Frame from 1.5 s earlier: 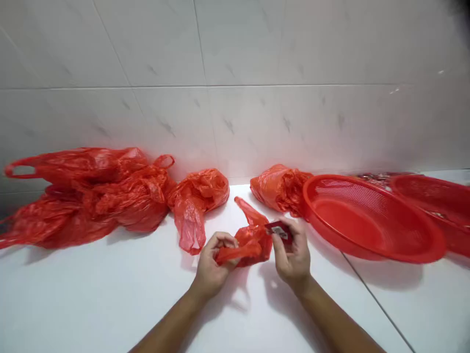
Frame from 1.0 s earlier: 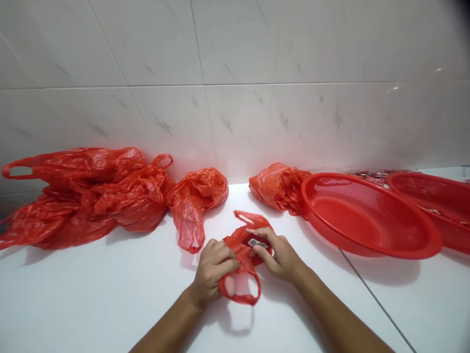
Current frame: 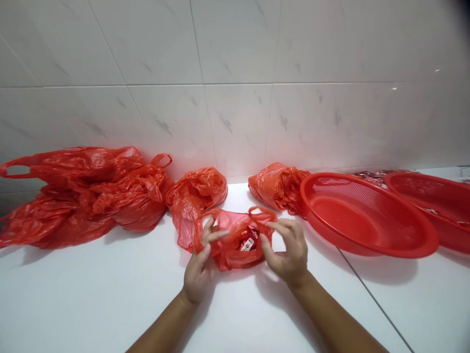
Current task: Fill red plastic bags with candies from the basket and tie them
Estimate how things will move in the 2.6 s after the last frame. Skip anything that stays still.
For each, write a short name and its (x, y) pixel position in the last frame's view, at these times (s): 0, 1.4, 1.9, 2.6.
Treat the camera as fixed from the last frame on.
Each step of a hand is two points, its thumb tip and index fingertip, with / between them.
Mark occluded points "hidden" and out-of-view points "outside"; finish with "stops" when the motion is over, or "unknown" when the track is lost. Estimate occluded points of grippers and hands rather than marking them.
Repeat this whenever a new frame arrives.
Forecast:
right hand: (262, 237)/(265, 219) (247, 244)/(251, 266) (247, 239)/(244, 268) (249, 247)/(245, 256)

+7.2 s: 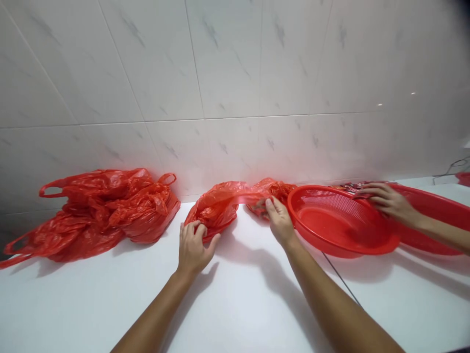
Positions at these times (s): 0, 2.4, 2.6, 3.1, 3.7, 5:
red plastic bag: (226, 200) (222, 247) (224, 239) (233, 247) (230, 247) (231, 267)
left hand: (217, 234)/(210, 233) (241, 277)/(243, 250) (224, 255)/(222, 232) (206, 245)/(209, 243) (240, 266)/(241, 265) (210, 255)/(208, 259)

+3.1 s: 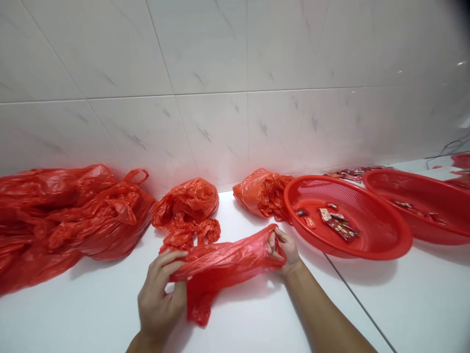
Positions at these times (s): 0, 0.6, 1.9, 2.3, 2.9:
red plastic bag: (219, 267) (215, 264) (216, 292) (228, 292) (220, 310)
left hand: (182, 268)/(185, 265) (228, 290)/(229, 285) (187, 283)/(184, 290) (195, 292)/(201, 273) (202, 330)/(214, 293)
right hand: (271, 224)/(271, 248) (270, 225)/(256, 218) (244, 303)/(238, 295) (233, 327)/(239, 308) (249, 337)/(251, 322)

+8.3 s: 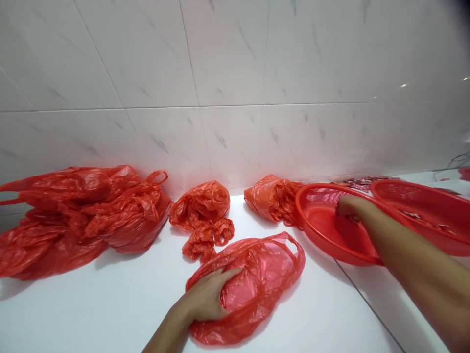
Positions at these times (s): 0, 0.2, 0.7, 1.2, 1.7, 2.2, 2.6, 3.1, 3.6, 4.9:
red plastic bag: (244, 286) (244, 287) (235, 289) (238, 288) (236, 288) (237, 285) (237, 285) (237, 285) (239, 287) (231, 268)
handful of red and gold wrapped candies: hidden (313, 194) (258, 268) (252, 273) (251, 268) (248, 275) (253, 267) (245, 283) (243, 269) (234, 258)
left hand: (223, 312)/(240, 268) (225, 312)/(241, 267) (229, 280)/(234, 263) (236, 283)/(237, 257) (238, 281)/(244, 266) (239, 282)/(247, 271) (231, 275)/(238, 269) (240, 285)/(240, 277) (229, 270)/(224, 259) (179, 255)/(168, 243)
right hand: (327, 204)/(332, 202) (305, 211)/(303, 206) (248, 275)/(241, 257) (244, 284)/(241, 244) (243, 268)/(246, 259) (254, 262)/(242, 257) (258, 247)/(256, 244) (239, 284)/(236, 248) (255, 255)/(247, 252) (298, 228)/(300, 240)

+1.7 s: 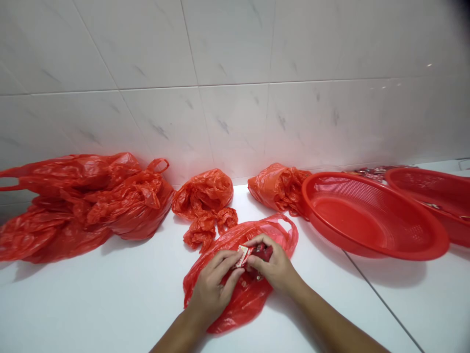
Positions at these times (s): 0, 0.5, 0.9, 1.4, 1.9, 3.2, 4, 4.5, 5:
red plastic bag: (238, 277) (239, 274) (239, 274) (239, 274) (241, 275) (233, 257) (229, 259) (240, 274) (245, 273)
handful of red and gold wrapped candies: (253, 257) (251, 264) (256, 257) (247, 272) (245, 258) (235, 246) (235, 253) hidden hidden
left hand: (240, 270)/(246, 256) (241, 271)/(249, 260) (232, 264)/(240, 258) (242, 274)/(242, 266) (231, 259)/(226, 248) (178, 243)/(168, 231) (185, 249)/(182, 250) (251, 332)/(251, 264) (249, 331)/(262, 268)
right hand: (245, 257)/(248, 249) (256, 252)/(244, 246) (261, 236)/(259, 233) (241, 273)/(238, 237) (258, 244)/(250, 241) (305, 218)/(306, 230) (263, 255)/(269, 216) (245, 306)/(243, 236) (233, 321)/(220, 284)

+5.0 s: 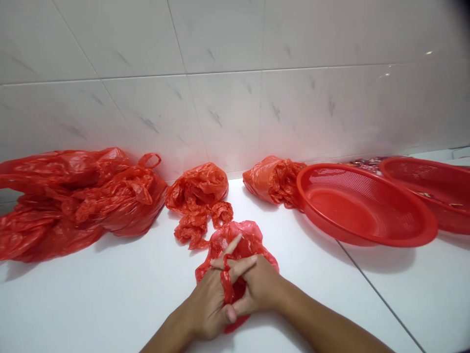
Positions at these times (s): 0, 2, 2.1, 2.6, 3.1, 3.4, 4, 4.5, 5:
red plastic bag: (236, 267) (245, 275) (243, 271) (238, 274) (239, 279) (240, 286) (228, 257) (223, 248) (225, 253)
left hand: (239, 322)/(254, 261) (233, 277)/(238, 277) (244, 292)/(249, 270) (229, 282)/(246, 247) (235, 277)/(240, 241) (233, 256)/(240, 261) (195, 234)/(185, 234) (190, 234)/(187, 224) (213, 238)/(216, 240)
right hand: (226, 313)/(213, 278) (238, 250)/(228, 269) (238, 254)/(228, 268) (241, 280)/(245, 283) (240, 266)/(239, 272) (234, 277)/(230, 264) (258, 247)/(253, 265) (261, 229)/(254, 245) (243, 249)/(259, 257)

